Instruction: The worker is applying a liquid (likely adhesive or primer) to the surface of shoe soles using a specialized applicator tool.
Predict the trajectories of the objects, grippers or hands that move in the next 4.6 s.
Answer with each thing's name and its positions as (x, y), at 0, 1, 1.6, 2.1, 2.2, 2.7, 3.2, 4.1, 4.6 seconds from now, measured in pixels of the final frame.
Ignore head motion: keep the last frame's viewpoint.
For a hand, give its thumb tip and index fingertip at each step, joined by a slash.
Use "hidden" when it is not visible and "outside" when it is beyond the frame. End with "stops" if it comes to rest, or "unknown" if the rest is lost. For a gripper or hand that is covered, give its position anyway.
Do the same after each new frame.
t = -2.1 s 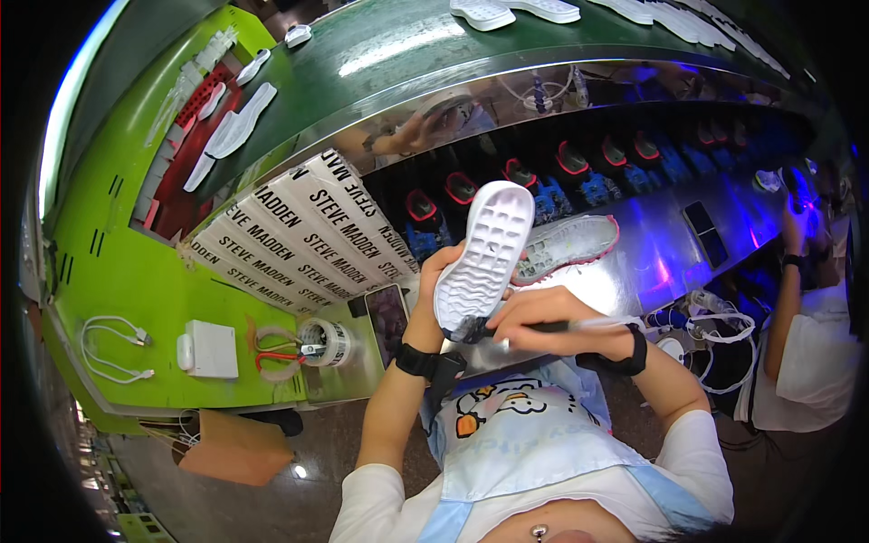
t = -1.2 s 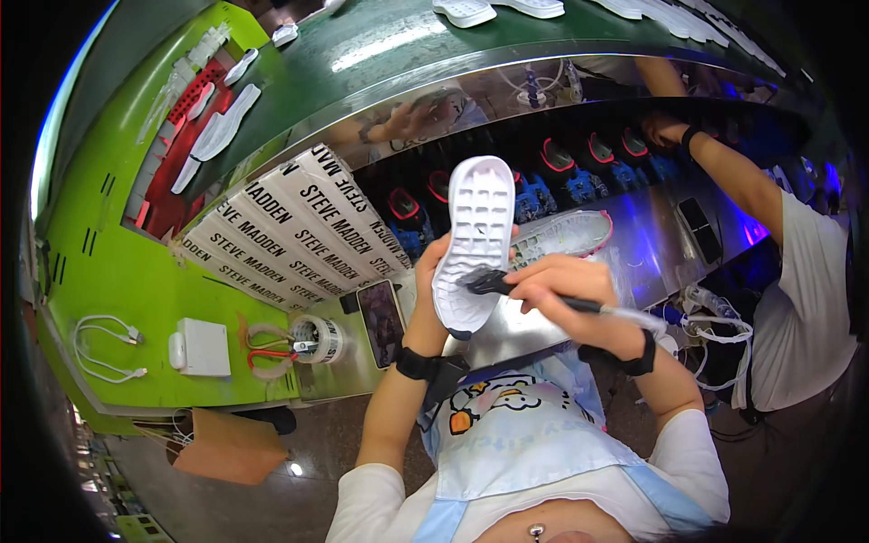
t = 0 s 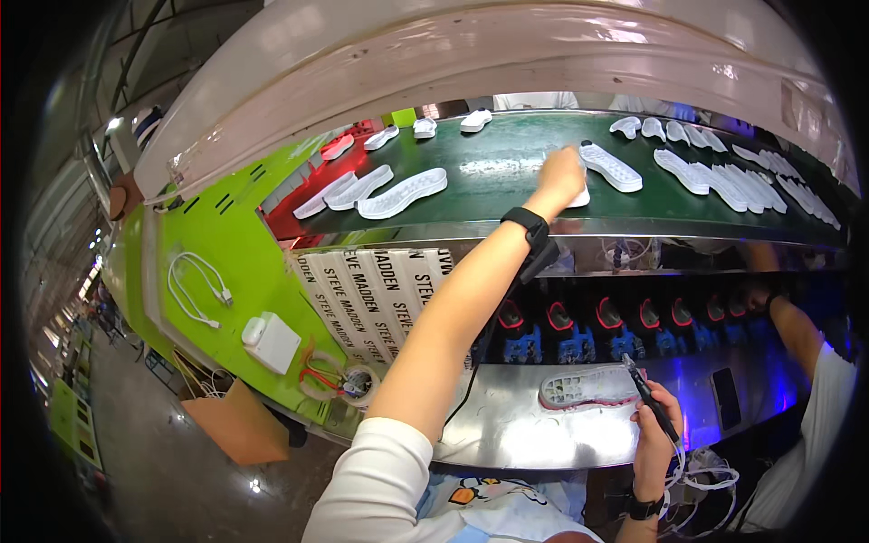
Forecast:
black brush applicator with tube: (653, 403) (541, 413) (528, 450) (558, 415) (564, 400) (505, 433) (531, 433) (564, 434) (632, 395)
white shoe sole: (573, 181) (506, 399) (532, 417) (519, 376) (519, 384) (501, 376) (502, 371) (549, 403) (466, 248)
left hand: (584, 171)/(568, 152) (479, 404)/(506, 402) (523, 394)/(539, 401) (495, 375)/(533, 365) (495, 386)/(529, 373) (475, 379)/(510, 364) (471, 365)/(518, 358) (548, 391)/(561, 400) (470, 251)/(505, 246)
right hand: (646, 406)/(652, 393) (524, 414)/(522, 404) (521, 462)/(509, 456) (540, 424)/(537, 407) (541, 406)/(540, 392) (499, 439)/(494, 424) (525, 422)/(513, 432) (549, 441)/(545, 439) (650, 389)/(629, 397)

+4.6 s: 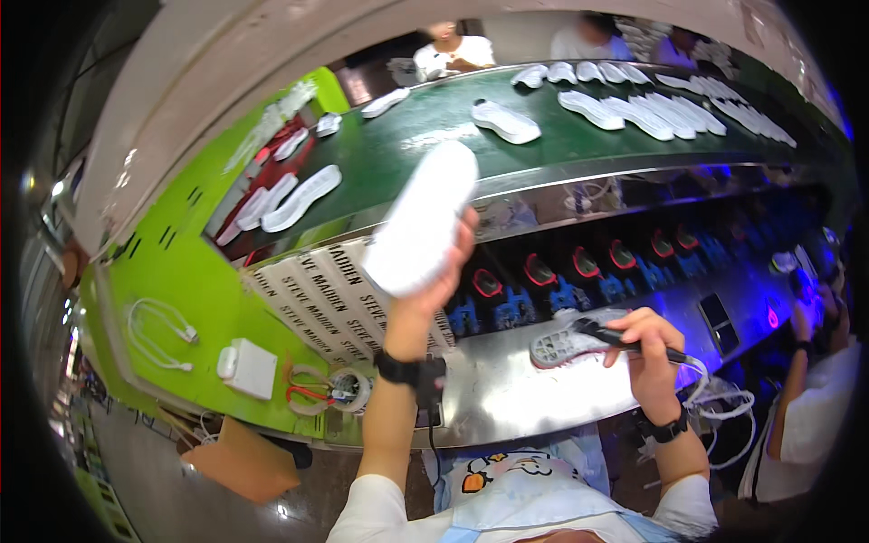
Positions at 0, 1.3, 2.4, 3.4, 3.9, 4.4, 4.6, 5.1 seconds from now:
black brush applicator with tube: (627, 339) (553, 363) (547, 412) (535, 379) (544, 395) (568, 388) (588, 376) (575, 381)
white shoe sole: (421, 220) (329, 203) stops
white shoe sole: (505, 121) (511, 371) (512, 392) (499, 341) (518, 330) (544, 359) (538, 365) (531, 350)
left hand: (427, 222)/(463, 210) (485, 373)/(518, 370) (528, 363)/(538, 378) (475, 342)/(510, 321) (494, 323)/(536, 318) (542, 344)/(559, 348) (540, 349)/(555, 352) (514, 342)/(543, 333)
right hand: (645, 330)/(624, 342) (537, 371)/(540, 356) (546, 421)/(531, 416) (521, 384)/(507, 393) (539, 395)/(531, 401) (557, 391)/(551, 393) (575, 383)/(571, 390) (568, 366)/(560, 367)

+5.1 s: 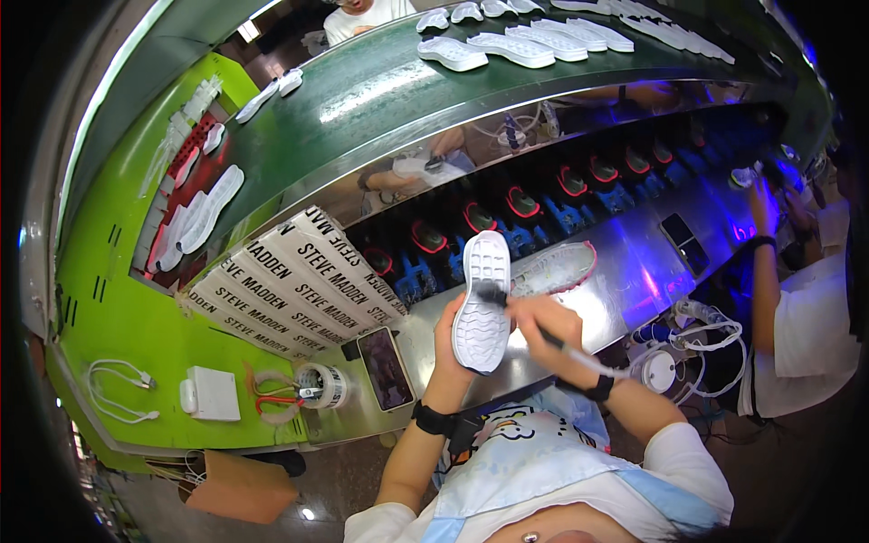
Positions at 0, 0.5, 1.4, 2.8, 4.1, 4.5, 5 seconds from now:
black brush applicator with tube: (535, 326) (540, 299) (579, 307) (490, 369) (488, 324) (480, 386) (495, 356)
white shoe sole: (482, 301) (474, 311) (211, 214) stops
white shoe sole: (452, 53) (452, 53) (452, 53) (463, 336) (450, 336) (438, 326) (449, 310)
left hand: (463, 296)/(492, 281) (465, 308)/(469, 284) (298, 173)/(326, 146) (441, 342)/(467, 331) (430, 343)/(458, 318) (420, 326)/(451, 303) (424, 307)/(468, 295)
right hand: (524, 311)/(516, 314) (537, 286)/(525, 303) (618, 288)/(589, 302) (484, 372)/(478, 357) (478, 346)/(470, 334) (465, 384)/(457, 378) (481, 353)/(478, 367)

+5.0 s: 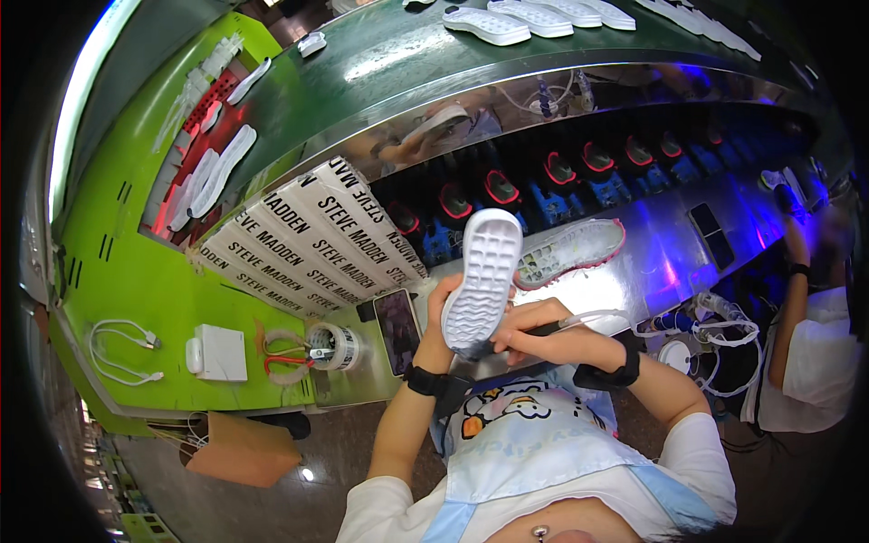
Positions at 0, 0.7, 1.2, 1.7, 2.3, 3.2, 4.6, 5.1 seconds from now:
black brush applicator with tube: (524, 334) (555, 321) (620, 278) (631, 258) (604, 295) (517, 339) (526, 338) (543, 340)
white shoe sole: (482, 280) (509, 303) (310, 139) (233, 146) stops
white shoe sole: (486, 24) (486, 24) (486, 24) (469, 32) (490, 293) (496, 291) (475, 275) (518, 270)
left hand: (453, 272)/(501, 264) (512, 281)/(521, 293) (333, 153)/(368, 127) (475, 32)/(456, 30) (464, 292)/(498, 277) (463, 275)/(496, 274) (451, 272)/(492, 254) (496, 258)/(530, 262)
right hand: (511, 329)/(505, 343) (543, 323)/(543, 330) (645, 269)/(612, 280) (623, 268)/(626, 248) (582, 307)/(580, 285) (513, 353)/(495, 344) (512, 332)/(503, 341) (532, 343)/(528, 345)

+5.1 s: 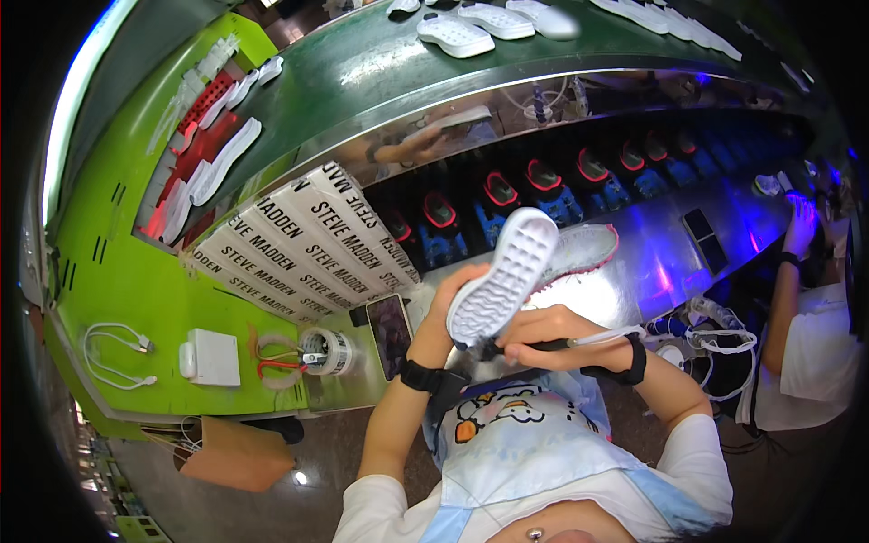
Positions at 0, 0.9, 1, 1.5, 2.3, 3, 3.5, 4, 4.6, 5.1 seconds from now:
black brush applicator with tube: (530, 346) (542, 335) (588, 305) (605, 272) (543, 309) (505, 350) (548, 337) (485, 345) (532, 317) (543, 332)
white shoe sole: (504, 277) (485, 264) (406, 195) (233, 154) stops
white shoe sole: (455, 35) (455, 35) (455, 35) (415, 39) (492, 319) (477, 292) (481, 323) (462, 282) (467, 273) (511, 294)
left hand: (482, 265)/(517, 269) (457, 247)/(503, 240) (384, 175)/(447, 162) (463, 50)/(451, 39) (453, 315)/(494, 307) (449, 286)/(486, 281) (464, 272)/(495, 297) (438, 296)/(471, 267) (440, 271)/(482, 257) (508, 271)/(526, 282)
right hand: (518, 349)/(514, 351) (549, 322)/(537, 324) (610, 294)/(577, 303) (592, 281)/(598, 258) (529, 307)/(525, 293) (505, 360)/(487, 350) (546, 354)/(530, 346) (475, 358)/(469, 343) (506, 326)/(498, 338) (537, 342)/(531, 341)

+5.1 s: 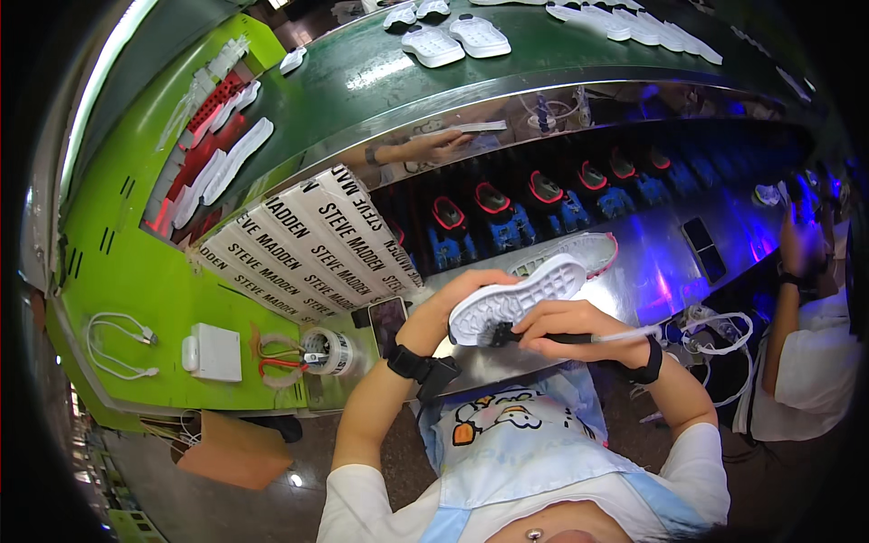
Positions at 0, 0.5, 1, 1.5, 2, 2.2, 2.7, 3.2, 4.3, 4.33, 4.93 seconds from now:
black brush applicator with tube: (546, 337) (611, 275) (611, 269) (581, 304) (509, 324) (501, 328) (519, 361) (519, 314) (543, 343) (546, 336) (596, 274)
white shoe sole: (516, 299) (300, 130) (249, 149) stops
white shoe sole: (432, 48) (432, 48) (425, 61) (422, 251) (469, 316) (457, 300) (485, 343) (485, 301) (509, 306) (510, 305) (273, 147)
left hand: (512, 277)/(530, 288) (308, 155)/(338, 129) (422, 51)/(413, 47) (384, 263)/(414, 240) (446, 320)/(480, 312) (431, 310)/(459, 294) (502, 307)/(519, 326) (460, 308)/(494, 286) (500, 288)/(515, 295) (498, 292)/(515, 294) (321, 149)/(353, 126)
right hand: (540, 346)/(534, 345) (635, 265)/(609, 275) (601, 278)/(607, 258) (566, 314)/(559, 293) (496, 327)/(493, 309) (491, 339)/(481, 327) (518, 369)/(507, 367) (506, 318)/(504, 301) (528, 348)/(524, 348) (530, 346)/(525, 346) (619, 265)/(592, 274)

